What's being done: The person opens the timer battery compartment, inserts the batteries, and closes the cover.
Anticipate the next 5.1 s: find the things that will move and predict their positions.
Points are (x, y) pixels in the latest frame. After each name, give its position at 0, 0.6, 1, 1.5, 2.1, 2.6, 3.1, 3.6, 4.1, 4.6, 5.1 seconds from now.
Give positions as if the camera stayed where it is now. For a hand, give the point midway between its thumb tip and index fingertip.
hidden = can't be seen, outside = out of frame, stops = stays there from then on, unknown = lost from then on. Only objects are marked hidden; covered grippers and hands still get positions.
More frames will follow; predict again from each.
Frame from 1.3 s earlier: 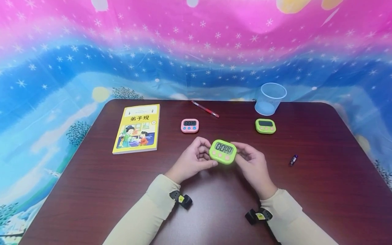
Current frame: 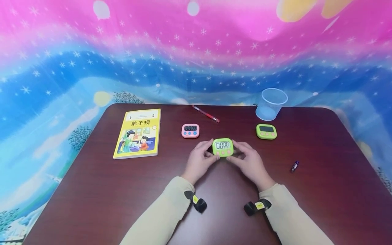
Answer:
green digital timer: (222, 148) (227, 131) stops
green digital timer: (266, 131) (266, 131) (266, 131) (266, 131) (266, 131) (266, 131) (267, 130) (268, 131) (265, 134) (256, 141) (241, 149)
left hand: (218, 148) (222, 131) (223, 130) (222, 131) (223, 131) (226, 126) (259, 131) (263, 132) (262, 133) (253, 140) (238, 150)
right hand: (232, 149) (235, 133) (236, 132) (236, 133) (238, 131) (255, 123) (274, 123) (276, 126) (278, 128) (269, 135) (256, 144)

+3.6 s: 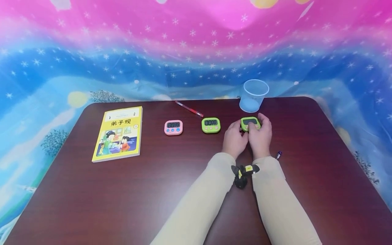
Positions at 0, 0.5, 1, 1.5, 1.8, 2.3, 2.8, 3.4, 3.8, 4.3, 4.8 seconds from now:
green digital timer: (250, 124) (247, 127) (238, 135) (223, 145) (212, 153) (205, 165) (205, 165) (206, 168) (208, 170) stops
left hand: (246, 125) (245, 126) (236, 134) (222, 145) (212, 152) (205, 165) (206, 165) (209, 170) stops
right hand: (258, 119) (260, 121) (252, 128) (239, 137) (228, 145) (219, 164) (218, 165) (213, 169) (211, 171) (209, 174) (208, 174)

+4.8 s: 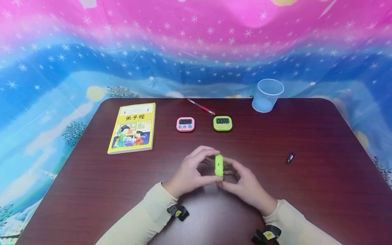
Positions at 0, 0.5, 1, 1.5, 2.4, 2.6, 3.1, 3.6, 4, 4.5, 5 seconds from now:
green battery cover: hidden (218, 168) (222, 165) (232, 172) (227, 161) (228, 160) (225, 161) (222, 160) (217, 158) (217, 157) (223, 156)
left hand: (224, 167) (216, 162) (218, 164) (224, 169) (220, 166) (223, 168) (225, 170) (224, 157) (219, 156) (220, 156) (224, 163)
right hand: (219, 171) (227, 164) (230, 160) (233, 159) (228, 162) (230, 162) (232, 162) (227, 160) (220, 158) (222, 158) (230, 156)

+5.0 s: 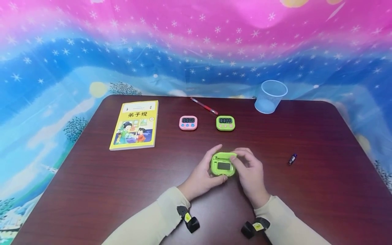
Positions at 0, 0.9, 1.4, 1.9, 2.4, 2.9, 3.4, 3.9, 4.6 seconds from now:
green digital timer: (223, 165) (218, 161) (216, 161) (217, 161) stops
green battery cover: (227, 155) (245, 148) (247, 155) stops
small dark battery: (293, 159) (293, 159) (293, 159) (293, 159) (293, 159) (293, 159) (293, 160) (277, 155) (240, 157)
left hand: (227, 162) (220, 161) stops
right hand: (233, 155) (254, 149) (255, 157) (255, 157) (275, 151) (296, 154) (292, 154) (283, 152) (248, 158)

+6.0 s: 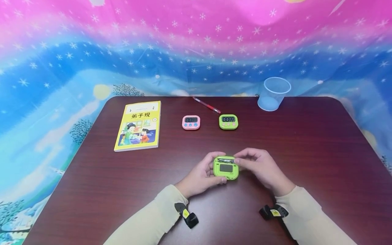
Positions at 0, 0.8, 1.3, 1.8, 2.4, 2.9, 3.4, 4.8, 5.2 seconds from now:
green battery cover: (249, 155) (249, 155) (249, 155) (249, 155) (249, 155) (249, 155) (242, 151) (225, 158) (223, 158)
left hand: (228, 168) (229, 169) (229, 169) (230, 169) (230, 169) (229, 169) (230, 169) (227, 163) (223, 156)
right hand: (236, 160) (237, 160) (237, 162) (238, 162) (250, 150) (258, 154) (250, 154) (232, 160) (229, 159)

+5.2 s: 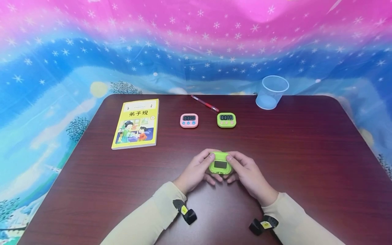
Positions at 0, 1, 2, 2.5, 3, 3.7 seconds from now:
green digital timer: (220, 163) (221, 163) (221, 157) (217, 159) (218, 155) (226, 147)
right hand: (226, 157) (228, 157) (226, 160) (224, 162) (227, 157) (234, 148)

